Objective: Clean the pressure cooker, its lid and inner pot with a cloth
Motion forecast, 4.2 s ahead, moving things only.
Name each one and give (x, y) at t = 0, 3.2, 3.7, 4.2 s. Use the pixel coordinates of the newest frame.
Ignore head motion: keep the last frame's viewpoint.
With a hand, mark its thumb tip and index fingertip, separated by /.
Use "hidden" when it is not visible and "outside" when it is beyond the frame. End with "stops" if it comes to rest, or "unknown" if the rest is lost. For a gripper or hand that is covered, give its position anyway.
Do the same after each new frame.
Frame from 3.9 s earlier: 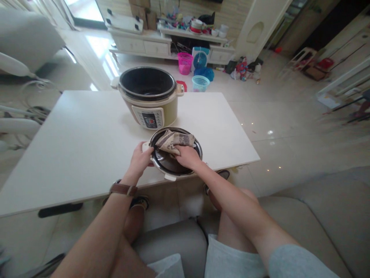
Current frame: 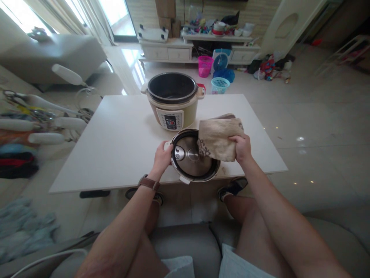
beige patterned cloth: (220, 138) (196, 144) (199, 147) (177, 132)
round pressure cooker lid: (195, 156) (179, 165) (179, 165) (191, 156)
left hand: (173, 145)/(173, 143) (157, 135)/(178, 133) (189, 145)/(197, 145) (182, 134)/(180, 132)
right hand: (229, 136)/(228, 137) (209, 138)/(202, 134) (210, 136)/(205, 136) (221, 139)/(220, 140)

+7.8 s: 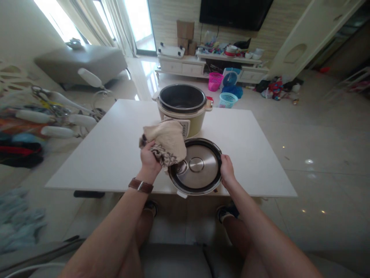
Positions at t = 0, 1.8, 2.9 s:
beige patterned cloth: (165, 143) (174, 140) (200, 143)
left hand: (158, 141)/(161, 138) (175, 146)/(172, 143) (207, 150)/(210, 143)

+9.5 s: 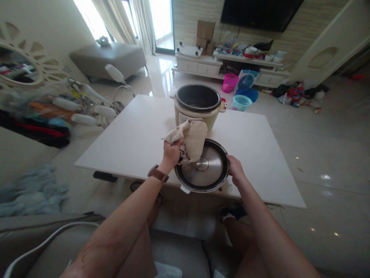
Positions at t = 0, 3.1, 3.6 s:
beige patterned cloth: (189, 139) (215, 163) (196, 145)
left hand: (183, 137)/(183, 131) (216, 172)/(224, 171) (190, 137)/(192, 138)

